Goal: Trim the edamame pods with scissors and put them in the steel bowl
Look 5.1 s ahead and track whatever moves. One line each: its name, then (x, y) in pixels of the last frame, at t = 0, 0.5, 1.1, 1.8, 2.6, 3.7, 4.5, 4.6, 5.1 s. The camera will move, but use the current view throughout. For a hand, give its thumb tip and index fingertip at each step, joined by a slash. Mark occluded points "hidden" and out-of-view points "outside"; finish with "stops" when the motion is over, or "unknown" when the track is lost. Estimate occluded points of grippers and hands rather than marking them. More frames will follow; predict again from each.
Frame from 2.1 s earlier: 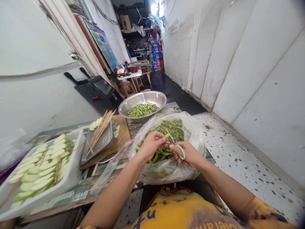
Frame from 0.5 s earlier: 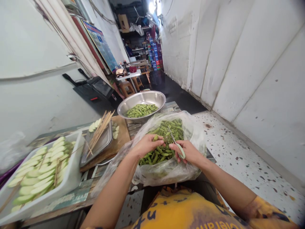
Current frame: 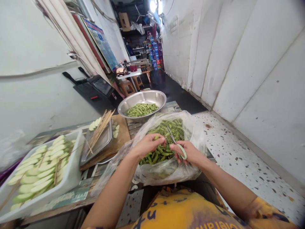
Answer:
scissors with pale green handles: (176, 144) (176, 144) (175, 148) (174, 147) (183, 138) (176, 145) stops
handful of green edamame pods: (157, 138) (153, 132) (157, 133) (162, 140) (156, 134) (162, 134) stops
left hand: (166, 139)/(165, 144) (163, 133)/(159, 134) (161, 131)/(162, 130) (167, 135)/(165, 137) (161, 131)/(163, 129) (171, 136)/(168, 135) (166, 130)/(164, 131) (167, 131)/(165, 132) (164, 131)/(161, 132)
right hand: (169, 146)/(172, 152) (170, 144)/(171, 151) (168, 152)/(171, 156) (166, 150)/(170, 154) (177, 137)/(176, 144) (169, 146)/(175, 152) (168, 145)/(172, 151) (168, 145)/(172, 151) (170, 143)/(173, 150)

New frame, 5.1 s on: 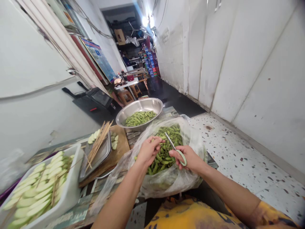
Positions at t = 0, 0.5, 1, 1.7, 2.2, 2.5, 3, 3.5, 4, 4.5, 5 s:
scissors with pale green handles: (175, 150) (180, 154) (213, 143) (203, 147) (202, 148) (205, 149) (202, 157) (202, 157) (205, 158) (187, 161) (168, 135)
clear plastic bag of edamame: (167, 156) (167, 156) (167, 154) (169, 149) (171, 148) (168, 152) (164, 157) (163, 155) (157, 151) (156, 153) (151, 140)
left hand: (162, 138)/(159, 139) (138, 112)/(134, 107) (137, 165)/(128, 158) (156, 165)/(159, 156) (161, 161)/(155, 142) (158, 178)/(143, 159) (147, 196)/(140, 172) (187, 197)/(186, 171) (166, 169)/(168, 164) (165, 185)/(162, 171) (153, 150)/(153, 139)
right hand: (169, 150)/(172, 157) (172, 154)/(174, 159) (202, 144)/(203, 140) (196, 145)/(200, 137) (197, 147)/(199, 137) (197, 146)/(201, 138) (193, 154)/(198, 145) (194, 155)/(198, 146) (194, 158)/(195, 148) (182, 171)/(179, 157) (165, 140)/(165, 134)

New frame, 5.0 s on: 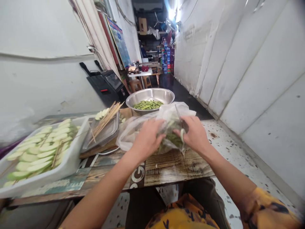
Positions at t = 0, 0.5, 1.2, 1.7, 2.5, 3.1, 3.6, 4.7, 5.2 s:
scissors with pale green handles: (182, 127) (186, 134) (188, 117) (202, 124) (178, 126) (179, 128) (181, 129) (183, 132) (184, 134)
clear plastic bag of edamame: (163, 128) (162, 137) (161, 142) (166, 143) stops
handful of green edamame pods: hidden hidden hidden hidden (157, 125) (159, 126) (159, 125) (161, 124) (163, 130)
left hand: (163, 139)/(166, 127) (178, 163)/(187, 155) (186, 190)/(193, 173) (182, 137)/(184, 136) (166, 122)/(164, 124) (166, 122)/(163, 127) (165, 122)/(164, 122) (165, 120)/(165, 120) (168, 121)/(166, 125)
right hand: (178, 132)/(179, 126) (184, 143)/(184, 137) (181, 119)/(181, 116) (197, 123)/(195, 120) (171, 128)/(173, 125) (171, 132)/(176, 136) (172, 134)/(182, 138) (177, 139)/(181, 140) (176, 139)/(181, 140)

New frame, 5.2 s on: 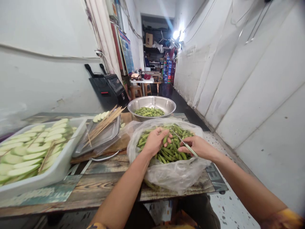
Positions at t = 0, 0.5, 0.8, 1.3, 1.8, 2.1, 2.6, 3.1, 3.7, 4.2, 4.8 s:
scissors with pale green handles: (185, 144) (183, 142) (181, 140) (184, 144) (182, 143) (181, 143) (181, 144) (181, 135) (185, 141) (183, 145) (194, 139)
left hand: (171, 130)/(168, 134) (170, 131)/(171, 134) (171, 131)/(172, 137) (173, 135)/(169, 136) (173, 133)/(171, 131) (173, 134)/(171, 133) (173, 135)/(169, 134) (174, 136)/(171, 136) (172, 132)/(169, 134) (173, 134)/(170, 136) (158, 109)/(157, 102)
right hand: (178, 149)/(182, 150) (175, 146)/(179, 147) (172, 145)/(180, 149) (176, 149)/(186, 153) (174, 146)/(182, 150) (172, 146)/(179, 149) (174, 147)/(181, 150) (172, 138)/(175, 139) (178, 148)/(182, 146) (176, 150)/(185, 153) (187, 138)/(187, 140)

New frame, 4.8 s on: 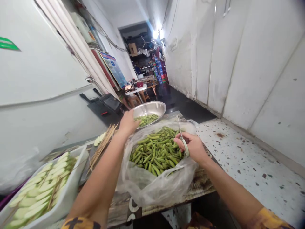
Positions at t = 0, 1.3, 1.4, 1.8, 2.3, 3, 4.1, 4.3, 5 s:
scissors with pale green handles: (183, 139) (175, 155) (175, 155) (177, 151) (175, 153) (183, 149) (179, 151) stops
handful of green edamame pods: hidden (157, 153) (157, 153) (149, 146) (156, 151) (158, 146) (157, 146) (157, 146) (152, 143)
left hand: (142, 118)/(140, 112) (163, 151)/(165, 153) (163, 152)/(165, 154) (157, 147)/(155, 145) (161, 151)/(157, 149) (163, 147)/(164, 146) (165, 147)/(166, 150) (165, 146)/(166, 149) (159, 141)/(156, 144)
right hand: (174, 140)/(176, 141) (167, 164)/(179, 164) (167, 163)/(181, 164) (170, 161)/(180, 160) (166, 163)/(176, 164) (174, 155)/(183, 158) (171, 160)/(182, 162) (169, 161)/(180, 163) (170, 159)/(182, 161)

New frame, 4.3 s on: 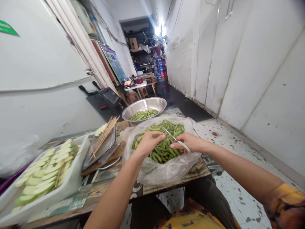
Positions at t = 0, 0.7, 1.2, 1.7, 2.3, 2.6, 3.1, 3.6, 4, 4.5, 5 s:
scissors with pale green handles: (177, 141) (179, 140) (177, 139) (182, 136) (185, 139) (182, 142) (178, 146) (180, 141) (176, 145) (181, 141) (188, 141)
handful of green edamame pods: (158, 135) (154, 132) (155, 135) (156, 139) (167, 145) (155, 137) (158, 143) (155, 138) (158, 140) (154, 141) hidden
left hand: (165, 136)/(166, 139) (161, 130)/(158, 133) (163, 132)/(161, 135) (156, 133)/(155, 135) (169, 148)/(169, 148) (161, 136)/(161, 137) (165, 143)/(166, 146) (163, 136)/(160, 139) (163, 135)/(159, 137) (158, 136)/(155, 136) (178, 147)/(172, 149)
right hand: (170, 148)/(179, 150) (170, 145)/(181, 149) (167, 145)/(178, 149) (173, 141)/(183, 146) (177, 143)/(182, 150) (174, 149)/(182, 153) (170, 152)/(184, 155) (172, 148)/(180, 153) (167, 148)/(177, 156) (174, 145)/(179, 152) (180, 145)/(187, 151)

